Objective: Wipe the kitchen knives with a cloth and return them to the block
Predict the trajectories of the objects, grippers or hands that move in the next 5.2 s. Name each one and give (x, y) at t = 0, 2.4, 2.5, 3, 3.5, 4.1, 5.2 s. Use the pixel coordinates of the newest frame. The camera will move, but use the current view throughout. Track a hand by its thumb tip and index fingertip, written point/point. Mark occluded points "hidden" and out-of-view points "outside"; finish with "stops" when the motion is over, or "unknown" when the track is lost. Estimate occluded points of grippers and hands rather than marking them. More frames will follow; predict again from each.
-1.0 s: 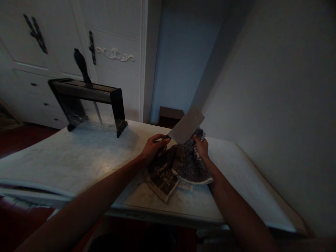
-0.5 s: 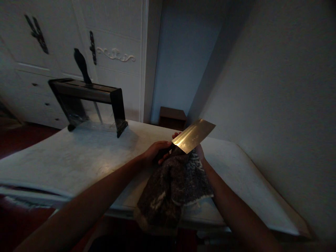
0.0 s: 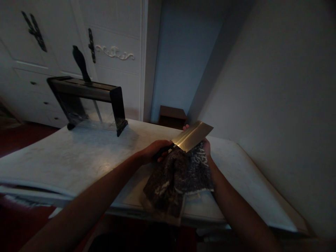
steel cleaver with black handle: (188, 139) (171, 122) (174, 123) (181, 125) (174, 123) (183, 134) (182, 122)
brown patterned cloth: (177, 178) (180, 162) (177, 167) (174, 174) (174, 172) (174, 175) (173, 183)
left hand: (172, 142)/(172, 150) (168, 140)/(165, 134) (169, 142)/(167, 135) (169, 146)/(170, 138) (165, 141)/(165, 132) (167, 147)/(168, 146) (173, 141)/(170, 134)
right hand: (197, 133)/(190, 126) (205, 130)/(200, 131) (191, 131)/(191, 130) (176, 141)/(175, 140) (186, 136)/(188, 135) (183, 143)/(176, 138) (187, 131)/(176, 136)

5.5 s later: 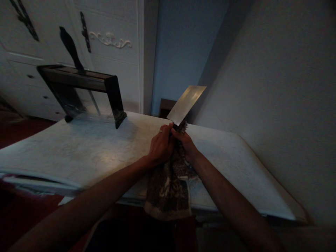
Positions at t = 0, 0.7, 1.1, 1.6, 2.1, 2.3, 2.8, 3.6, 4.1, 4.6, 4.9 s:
steel cleaver with black handle: (182, 110) (197, 117) (201, 117) (198, 114) (194, 110) (193, 108) (192, 109) (192, 112) (191, 113) stops
left hand: (174, 135)/(173, 125) (173, 133)/(175, 131) (178, 141)/(175, 138) (173, 144)/(174, 143) (176, 144)/(173, 140) stops
right hand: (173, 129)/(169, 127) (179, 128)/(180, 127) (185, 124)/(186, 127) (176, 132)/(180, 129) (174, 132)/(177, 128) (174, 131)/(177, 127) (177, 132)/(180, 125) (178, 130)/(180, 126) stops

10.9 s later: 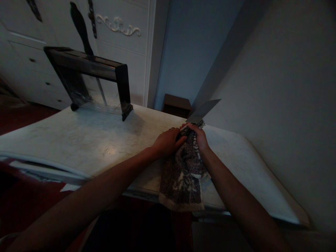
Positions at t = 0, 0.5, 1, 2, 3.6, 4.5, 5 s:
steel cleaver with black handle: (198, 114) (198, 114) (198, 114) (198, 114) (197, 123) (193, 125) (190, 123)
brown patterned cloth: (183, 172) (183, 171) (183, 172) (183, 171) (184, 168) (197, 151) (193, 149)
left hand: (186, 138)/(180, 137) (186, 138)/(180, 137) (185, 138)/(180, 137) (186, 138)/(180, 137) (169, 138)/(170, 132) (171, 139)/(170, 139) (172, 139)/(171, 138)
right hand: (188, 124)/(186, 125) (188, 124)/(186, 125) (188, 124)/(186, 124) (188, 124)/(185, 125) (197, 121)/(194, 121) (237, 126)/(224, 127) (200, 127)/(211, 113)

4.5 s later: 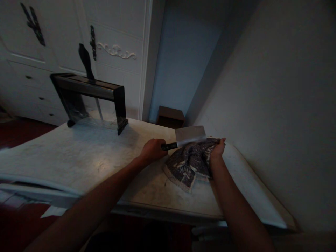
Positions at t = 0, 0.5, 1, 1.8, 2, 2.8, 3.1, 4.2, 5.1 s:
steel cleaver with black handle: (185, 137) (182, 136) (189, 136) (196, 136) (194, 129) (186, 135) (189, 135) (187, 137) (181, 126)
brown patterned cloth: (191, 161) (185, 160) (191, 156) (187, 165) (185, 164) (183, 170) (186, 168) (192, 165) (187, 178)
left hand: (165, 151)/(164, 150) (166, 151)/(165, 150) (168, 150)/(166, 149) (181, 159)/(176, 160) (181, 153)/(176, 155) (173, 153)/(166, 155) (171, 154)/(166, 155) (166, 149)/(160, 151) (167, 149)/(163, 149)
right hand: (224, 136)/(213, 137) (190, 139)/(199, 126) (204, 137)/(206, 128) (213, 128)/(203, 124) (206, 128)/(194, 127) (196, 137)/(195, 130) (206, 133)/(208, 130) (209, 131)/(208, 128) (184, 139)/(183, 138)

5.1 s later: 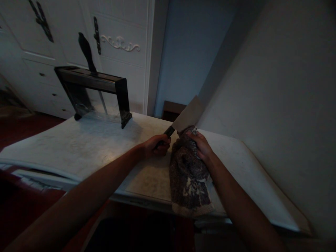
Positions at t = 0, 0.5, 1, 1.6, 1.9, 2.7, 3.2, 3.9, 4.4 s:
steel cleaver with black handle: (184, 120) (180, 116) (193, 126) (194, 123) (188, 119) (180, 116) (183, 118) stops
brown patterned cloth: (190, 173) (191, 176) (194, 182) (194, 186) (194, 182) stops
left hand: (169, 143)/(165, 143) (172, 140)/(163, 144) (174, 149)/(165, 150) (174, 146)/(164, 147) (173, 143)/(165, 144) (172, 140)/(166, 142) (174, 143)/(168, 143) stops
right hand: (187, 133)/(187, 133) (185, 136)/(183, 135) (187, 138)/(180, 136) (188, 136)/(180, 135) (190, 132)/(182, 132) (194, 129)/(187, 129) stops

